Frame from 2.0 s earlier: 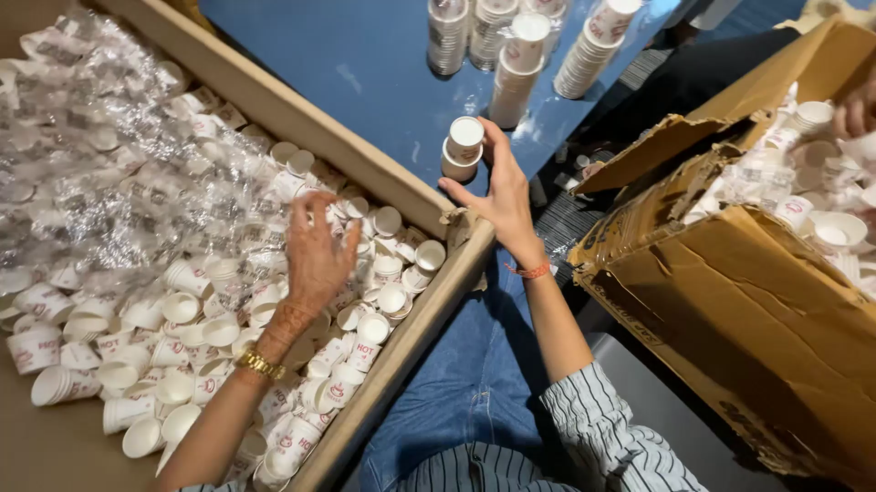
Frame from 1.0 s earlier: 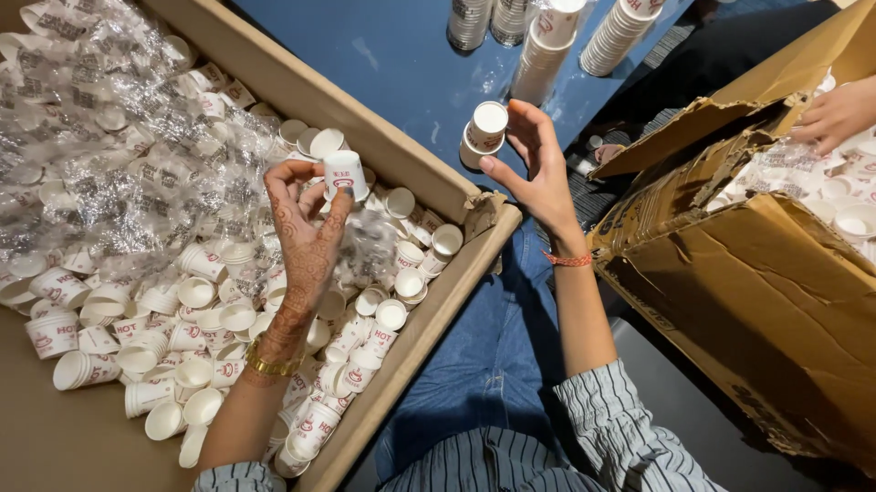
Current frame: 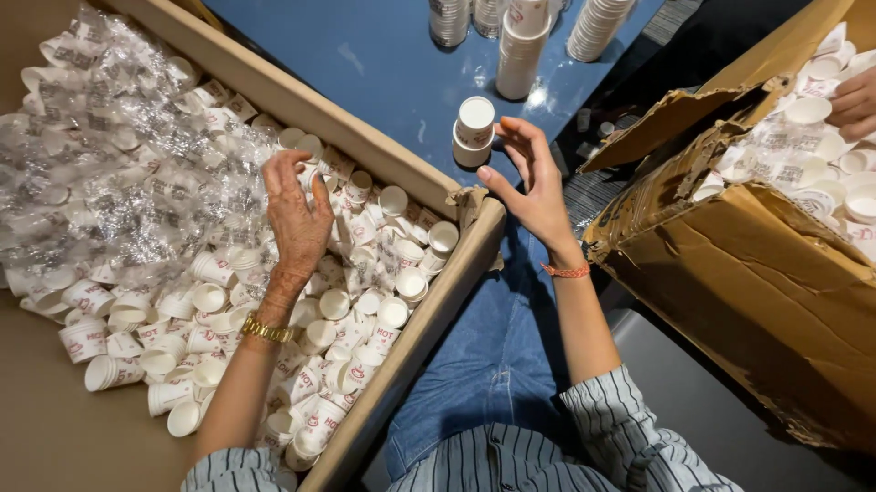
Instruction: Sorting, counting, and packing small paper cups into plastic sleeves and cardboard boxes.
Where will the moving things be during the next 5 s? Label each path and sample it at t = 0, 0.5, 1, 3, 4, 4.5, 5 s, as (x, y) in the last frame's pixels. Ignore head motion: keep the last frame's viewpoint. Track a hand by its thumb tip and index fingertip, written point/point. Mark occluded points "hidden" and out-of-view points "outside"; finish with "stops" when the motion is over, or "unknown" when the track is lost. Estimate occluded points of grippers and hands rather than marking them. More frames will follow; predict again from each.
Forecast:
bunch of white paper cups: hidden hidden (324, 192) hidden (368, 238) (375, 220) (365, 233)
white paper cup with red print: hidden hidden hidden (404, 245) (406, 225) (483, 175) (480, 128)
left hand: (322, 176)/(310, 152) (362, 193)/(326, 163) (344, 197)/(331, 172) unknown
right hand: (481, 173)/(504, 121) (482, 173)/(503, 127) (489, 168)/(507, 122) (418, 262)/(432, 200) (413, 268)/(421, 223) (477, 218)/(504, 172) (467, 141)/(470, 107)

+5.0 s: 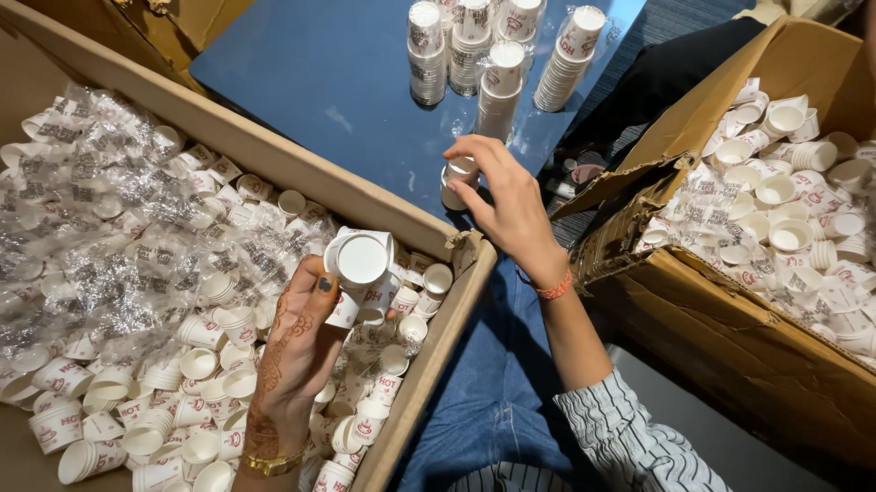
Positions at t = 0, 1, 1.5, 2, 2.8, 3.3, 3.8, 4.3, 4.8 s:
bunch of white paper cups: (360, 273) (373, 271) (376, 293) (357, 283) (347, 287) (342, 282) (343, 269) (433, 235) (562, 242)
white paper cup with red print: hidden (383, 257) (460, 150) (460, 161) (460, 161) (460, 161) hidden hidden hidden
white paper cup with red print: hidden hidden (394, 301) (387, 306) (415, 282) (475, 226) (457, 162) (471, 159) hidden
white paper cup with red print: hidden hidden hidden hidden hidden hidden hidden (397, 225) (466, 145)
left hand: (328, 281)/(343, 268) (346, 281)/(360, 274) (357, 286)/(369, 264) (373, 299)/(350, 242) (378, 293)/(357, 253) (309, 273)/(356, 264) (337, 271)/(337, 246) (408, 231)/(382, 200) (488, 165)/(455, 121)
right hand: (450, 184)/(451, 154) (456, 196)/(468, 161) (462, 164)/(473, 128) (403, 315)/(391, 252) (406, 318)/(418, 256) (454, 256)/(480, 196) (440, 188)/(439, 129) (468, 279)/(478, 227) (563, 264)/(560, 222)

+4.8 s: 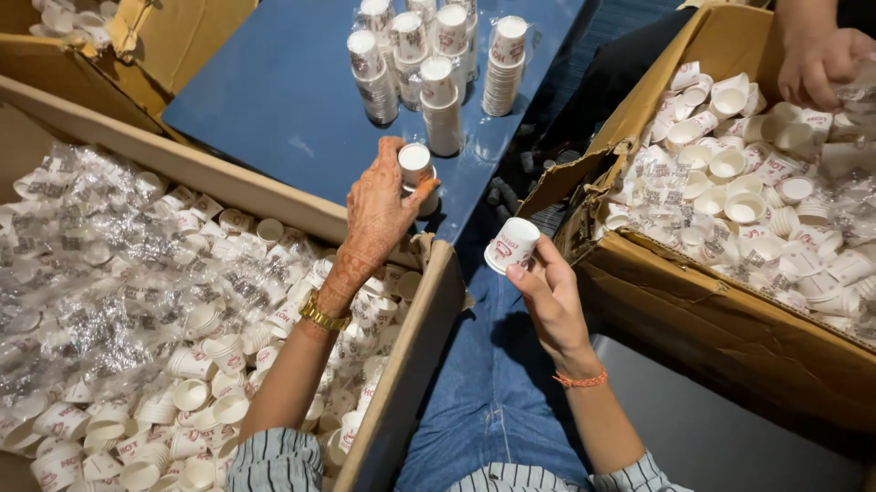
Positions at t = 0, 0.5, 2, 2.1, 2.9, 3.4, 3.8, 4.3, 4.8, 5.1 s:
bunch of white paper cups: (512, 246) (443, 236) (399, 174) (403, 175) (428, 166) hidden hidden hidden hidden hidden
clear plastic sleeve: hidden hidden (216, 300) (231, 291) (333, 218) (440, 157) (446, 144) (434, 123) (438, 125) (455, 155)
left hand: (438, 181)/(401, 143) (437, 229)/(426, 198) (285, 274)/(272, 266) (282, 266)/(269, 260) (311, 289)/(306, 279) (382, 207)/(412, 170) (430, 212)/(428, 204) (397, 159)/(411, 139) (398, 174)/(404, 143) (407, 209)/(408, 179)
right hand: (514, 267)/(511, 227) (444, 274)/(463, 214) (398, 203)/(400, 159) (400, 207)/(404, 162) (456, 224)/(466, 191) (475, 223)/(473, 191) (476, 192)/(468, 177) (469, 140)/(457, 127) (455, 163)/(443, 153) (456, 194)/(457, 184)

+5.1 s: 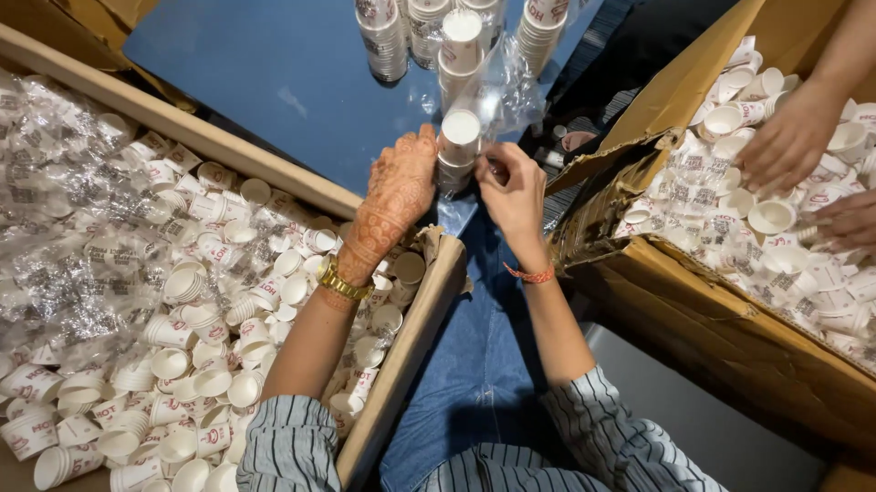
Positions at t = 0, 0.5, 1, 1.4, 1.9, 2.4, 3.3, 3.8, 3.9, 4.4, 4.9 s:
stack of white paper cups: (457, 153) (450, 162) (457, 148) (482, 163) (555, 161) (556, 164) (519, 152) (533, 174) (528, 177) (527, 168) (549, 92)
clear plastic sleeve: (482, 116) (463, 140) (460, 140) (487, 145) (562, 148) (560, 159) (519, 162) (536, 167) (533, 170) (530, 164) (549, 92)
left hand: (422, 175)/(426, 140) (418, 169)/(417, 140) (444, 173)/(437, 100) (486, 188)/(484, 104) (504, 230)/(526, 157) (517, 264)/(519, 248) (488, 188)/(525, 137) (521, 243)/(545, 187) (524, 243)/(539, 188) (497, 220)/(529, 172) (475, 182)/(453, 102)
right hand: (480, 162)/(482, 151) (460, 190)/(493, 131) (443, 190)/(474, 139) (457, 227)/(498, 166) (514, 189)/(588, 160) (545, 197)/(593, 175) (515, 254)/(549, 162) (523, 216)/(557, 194) (522, 217)/(554, 195) (525, 232)/(558, 170) (506, 128)/(551, 98)

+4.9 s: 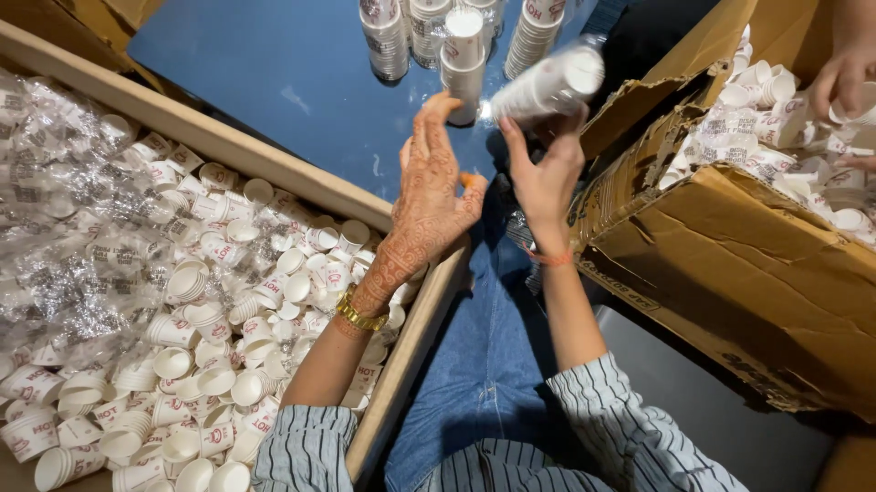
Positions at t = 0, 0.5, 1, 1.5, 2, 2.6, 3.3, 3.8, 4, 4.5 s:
stack of white paper cups: (545, 87) (507, 66) (491, 26) outside outside stops
clear plastic sleeve: (545, 87) (507, 63) (492, 22) outside outside stops
group of sleeved cup stacks: (458, 44) (458, 44) outside outside outside stops
short bunch of nested paper cups: hidden hidden hidden hidden hidden hidden (231, 234) (338, 274) (338, 273) (293, 266)
white paper cup with red print: hidden hidden hidden hidden hidden hidden hidden hidden (377, 276) (457, 151)
left hand: (474, 177)/(451, 96) (416, 112)/outside (447, 74)/outside outside (370, 71)/(330, 10) (282, 280)/(231, 264) (217, 256)/(181, 209) (317, 292)/(288, 240) (320, 300)/(292, 248) (289, 286)/(246, 243)
right hand: (503, 123)/(547, 94) (454, 125)/(578, 54) (443, 90)/(561, 0) (455, 13)/outside (476, 70)/(530, 28) (458, 262)/(460, 256) (476, 245)/(477, 231) (369, 309)/(382, 240) (368, 305)/(375, 246) (444, 155)/(454, 112)

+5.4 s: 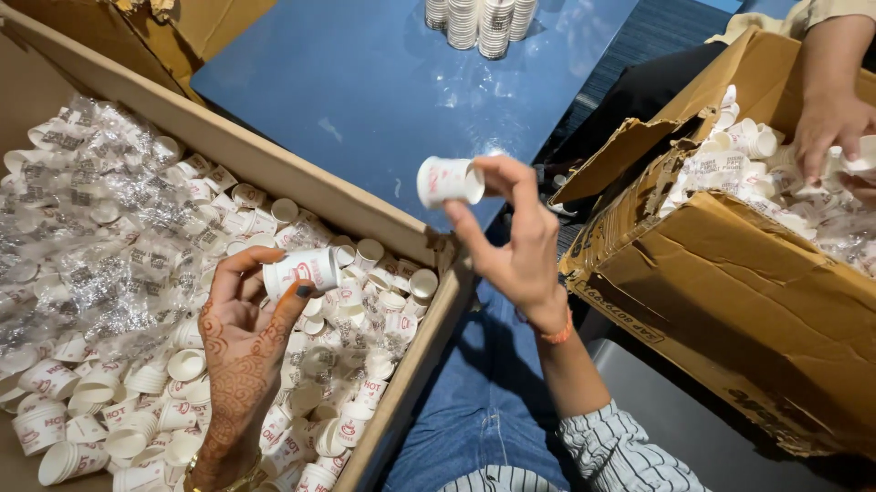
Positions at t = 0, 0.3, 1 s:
short bunch of nested paper cups: (301, 273) (316, 260) (368, 274)
white paper cup with red print: (449, 182) (465, 171) (468, 167)
left hand: (308, 291)/(281, 252) (299, 284)/(288, 239) (344, 304)/(322, 258)
right hand: (443, 214)/(472, 165) (460, 177)/(478, 151) (383, 311)/(388, 236)

